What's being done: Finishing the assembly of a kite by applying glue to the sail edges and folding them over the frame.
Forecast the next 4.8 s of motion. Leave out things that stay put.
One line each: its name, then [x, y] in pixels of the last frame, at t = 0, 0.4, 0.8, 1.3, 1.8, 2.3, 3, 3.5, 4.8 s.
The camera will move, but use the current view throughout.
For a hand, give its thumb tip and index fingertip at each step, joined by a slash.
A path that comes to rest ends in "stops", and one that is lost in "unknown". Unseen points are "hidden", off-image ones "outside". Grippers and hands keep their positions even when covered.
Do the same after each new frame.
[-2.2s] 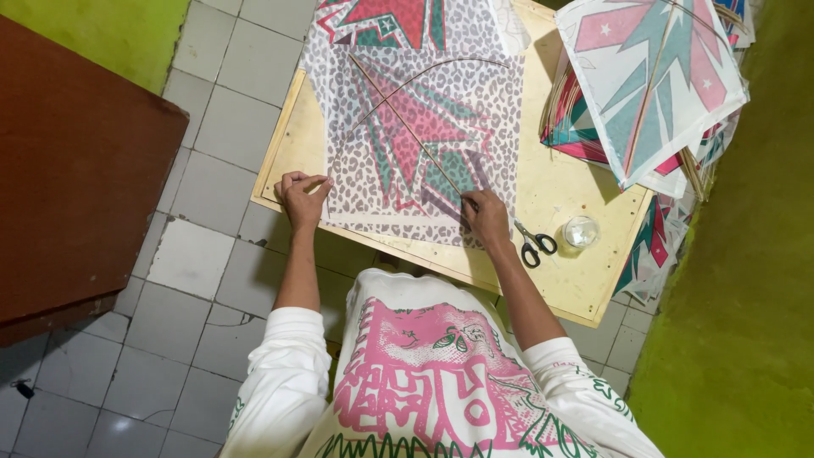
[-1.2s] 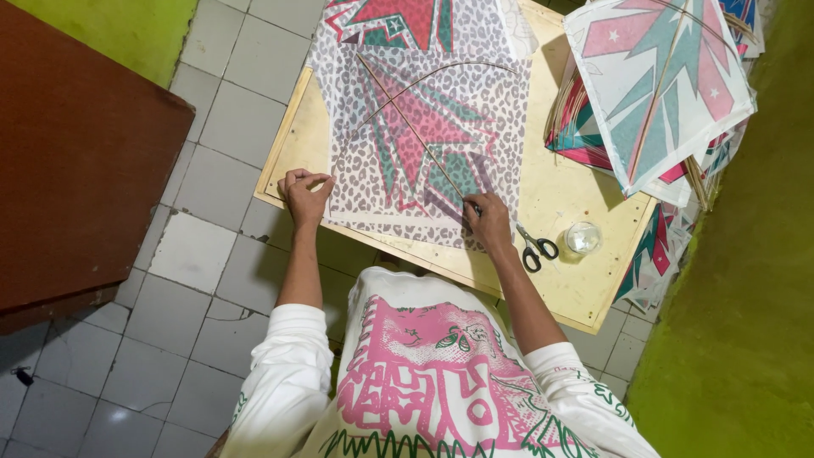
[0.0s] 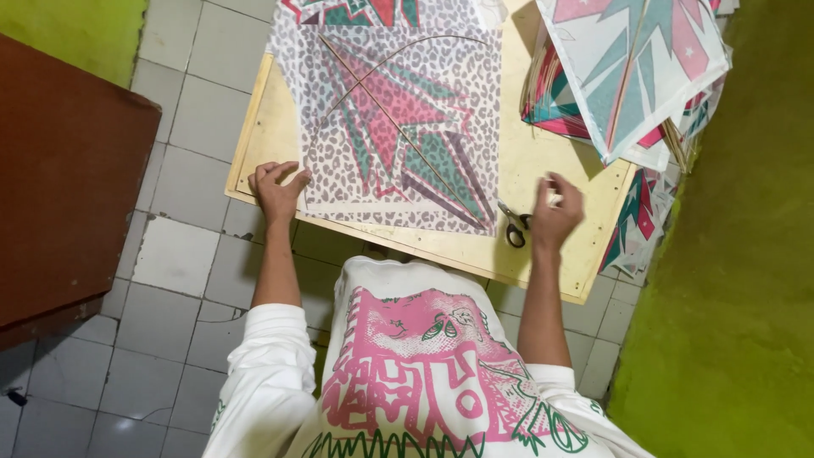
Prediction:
small clear glue jar: [552, 198] [573, 214] stops
right hand: [544, 180]/[549, 174] [544, 220]/[590, 197] stops

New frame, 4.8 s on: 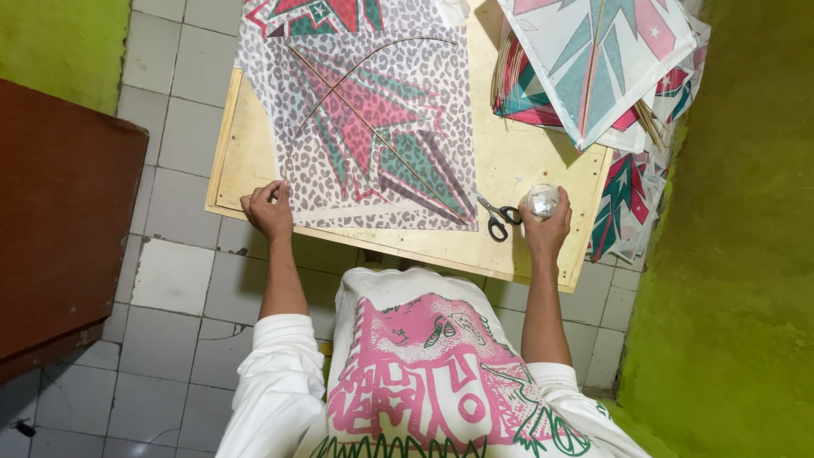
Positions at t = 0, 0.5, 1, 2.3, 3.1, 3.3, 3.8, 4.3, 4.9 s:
small clear glue jar: [542, 201] [542, 201] [541, 201] [344, 172] [339, 158] [336, 156] [335, 152] [331, 143] [332, 135]
left hand: [287, 184]/[282, 185] [289, 184]/[281, 185] [285, 187]/[279, 185] [255, 152]/[256, 144] [261, 154]/[255, 132] [257, 153]/[252, 132] [234, 125]/[243, 115] [252, 32]/[250, 31] [262, 35]/[280, 33]
right hand: [522, 209]/[560, 188] [522, 208]/[560, 187] [520, 209]/[558, 187] [326, 180]/[341, 154] [313, 160]/[335, 156] [309, 159]/[331, 160] [305, 147]/[326, 151] [306, 138]/[324, 138] [248, 65]/[266, 55]

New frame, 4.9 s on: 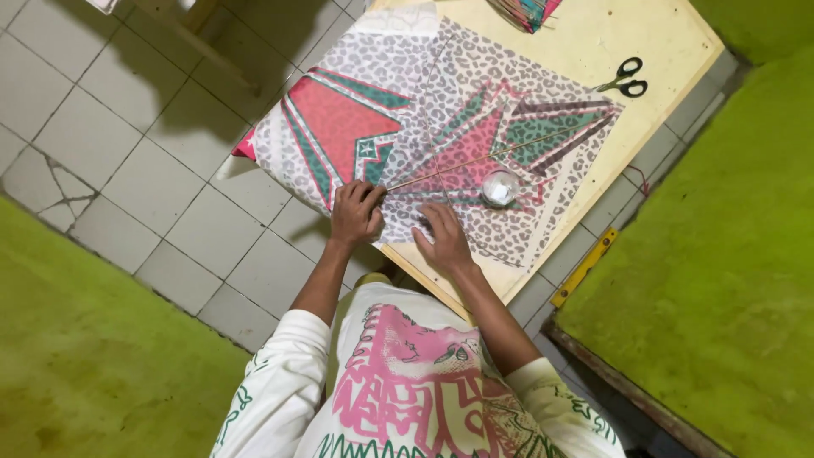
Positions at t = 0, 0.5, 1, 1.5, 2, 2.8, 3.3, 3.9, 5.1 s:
right hand: [414, 230]/[418, 209] [399, 220]/[403, 196] [434, 193]/[438, 175] [441, 195]/[445, 179] [440, 195]/[443, 180] [442, 196]/[444, 180] [442, 196]/[446, 180] [445, 200]/[447, 184] [435, 214]/[438, 197]

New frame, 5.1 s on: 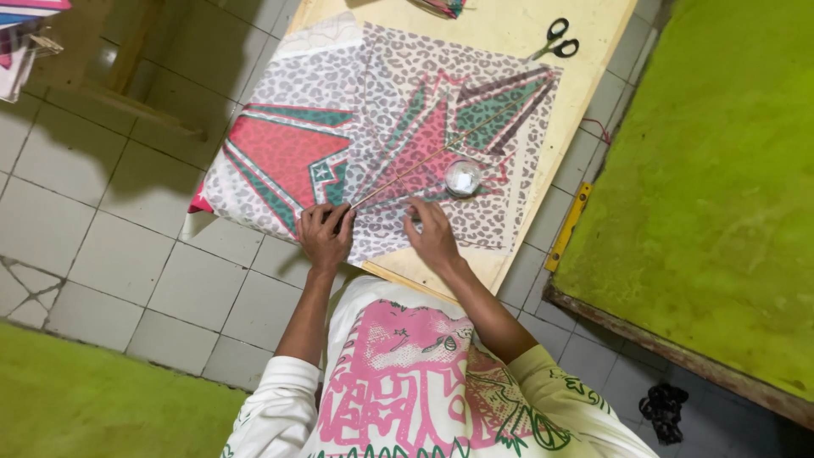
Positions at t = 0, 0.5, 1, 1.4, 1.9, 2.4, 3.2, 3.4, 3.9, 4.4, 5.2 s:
left hand: [352, 212]/[347, 207] [354, 210]/[346, 198] [354, 205]/[344, 190] [354, 204]/[347, 190] [352, 205]/[333, 188] stops
right hand: [406, 219]/[404, 203] [398, 250]/[393, 235] [382, 235]/[380, 212] [375, 237]/[375, 208] [363, 240]/[360, 211] [361, 237]/[365, 212] [357, 238]/[363, 214] [353, 237]/[357, 212] [354, 235]/[356, 213] [355, 234]/[359, 211] [358, 240]/[365, 216]

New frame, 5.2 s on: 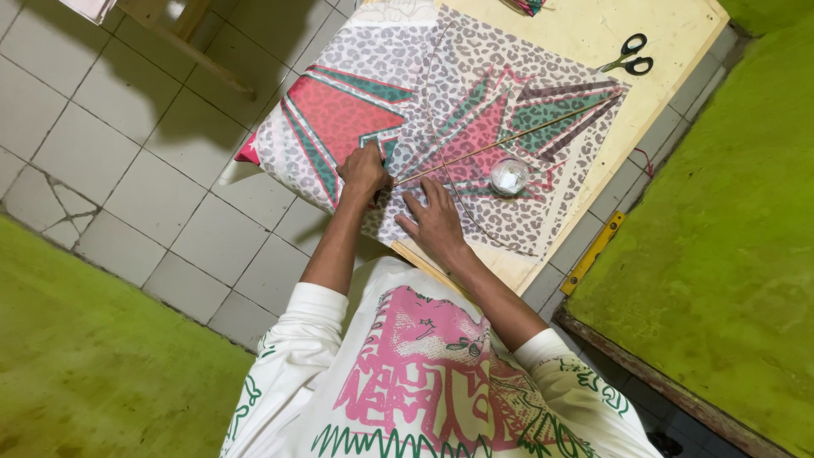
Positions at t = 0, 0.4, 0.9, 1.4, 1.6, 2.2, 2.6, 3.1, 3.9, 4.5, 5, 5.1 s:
right hand: [395, 217]/[405, 195] [396, 218]/[407, 195] [392, 217]/[402, 194] [388, 217]/[398, 195] [392, 216]/[404, 198] [490, 197]/[507, 180] [487, 192]/[502, 186] [438, 213]/[443, 189] [414, 221]/[421, 200] [409, 222]/[414, 201] [407, 221]/[415, 200] [402, 221]/[406, 196]

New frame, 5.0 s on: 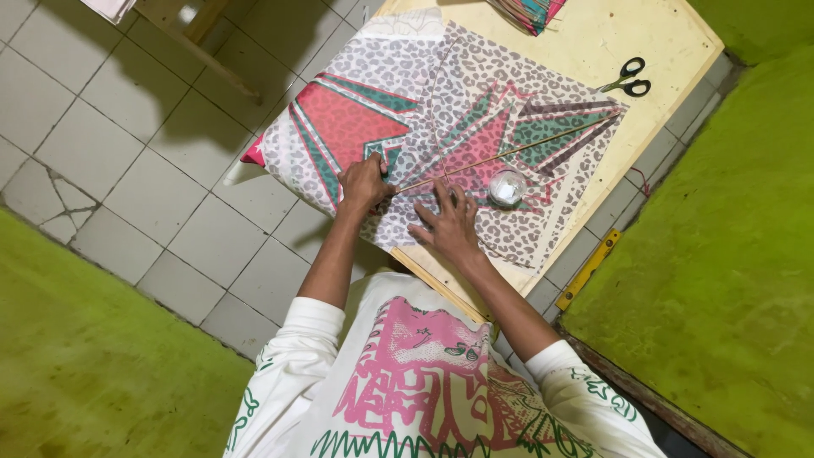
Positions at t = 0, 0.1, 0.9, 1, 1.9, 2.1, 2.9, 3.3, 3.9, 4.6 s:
right hand: [408, 227]/[416, 207] [403, 227]/[408, 203] [403, 228]/[412, 204] [409, 226]/[421, 209] [409, 233]/[416, 209] [410, 235]/[426, 217] [389, 227]/[402, 200] [412, 234]/[427, 215] [424, 237]/[436, 222] [483, 206]/[500, 196]

